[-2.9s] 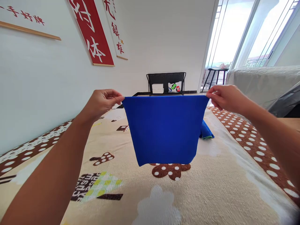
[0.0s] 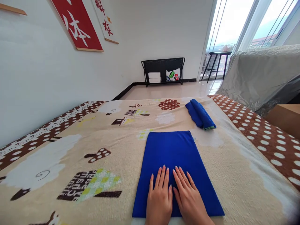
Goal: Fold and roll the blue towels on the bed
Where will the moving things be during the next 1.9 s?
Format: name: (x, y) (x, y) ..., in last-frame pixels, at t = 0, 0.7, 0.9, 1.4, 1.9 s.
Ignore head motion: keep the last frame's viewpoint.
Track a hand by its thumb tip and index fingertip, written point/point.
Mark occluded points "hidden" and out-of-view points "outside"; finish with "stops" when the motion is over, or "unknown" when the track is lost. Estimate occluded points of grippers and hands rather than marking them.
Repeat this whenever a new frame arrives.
left hand: (167, 186)/(170, 169) (166, 140)/(166, 132) (155, 139)/(153, 132) (168, 140)/(166, 133) (160, 142)/(157, 134)
right hand: (175, 188)/(173, 171) (168, 143)/(168, 135) (183, 139)/(186, 132) (167, 143)/(168, 135) (179, 142)/(180, 134)

